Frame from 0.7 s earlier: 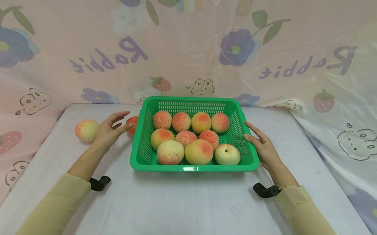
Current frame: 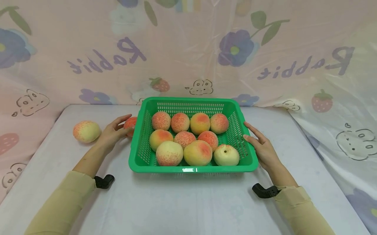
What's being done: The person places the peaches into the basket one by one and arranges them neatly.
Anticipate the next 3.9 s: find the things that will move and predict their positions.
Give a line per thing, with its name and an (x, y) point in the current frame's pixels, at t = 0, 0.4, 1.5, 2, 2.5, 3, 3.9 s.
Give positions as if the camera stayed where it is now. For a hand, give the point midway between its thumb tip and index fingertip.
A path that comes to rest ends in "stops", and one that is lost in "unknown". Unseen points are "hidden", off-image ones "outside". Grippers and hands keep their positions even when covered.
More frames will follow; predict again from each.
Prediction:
red-blushed peach: (131, 126) (130, 126) (124, 117) (124, 108) (132, 102) (147, 98) (176, 96)
left hand: (132, 121) (132, 121) (121, 110) (120, 101) (131, 95) (146, 91) (177, 89)

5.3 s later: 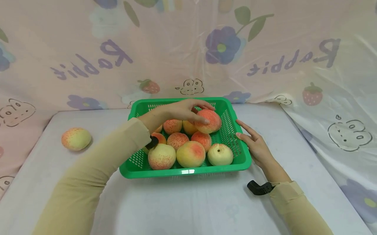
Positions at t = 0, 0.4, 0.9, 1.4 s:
red-blushed peach: (208, 121) (212, 126) (221, 132) (221, 132)
left hand: (213, 116) (219, 122) (215, 118) (206, 106)

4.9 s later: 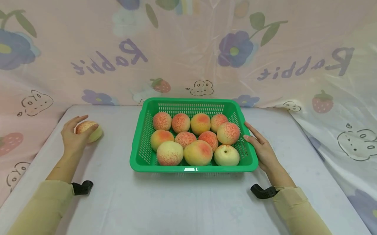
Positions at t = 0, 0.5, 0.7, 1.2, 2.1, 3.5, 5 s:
pale yellow speckled peach: (90, 132) (90, 132) (90, 131) (90, 131) (93, 123) (123, 115) (167, 126)
left hand: (91, 120) (92, 121) (92, 121) (91, 122) (95, 114) (128, 112) (171, 123)

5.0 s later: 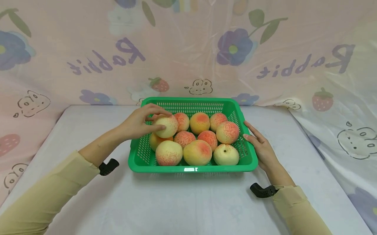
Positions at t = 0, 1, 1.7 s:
pale yellow speckled peach: (166, 126) (175, 124) (173, 125)
left hand: (169, 123) (172, 124) (159, 119)

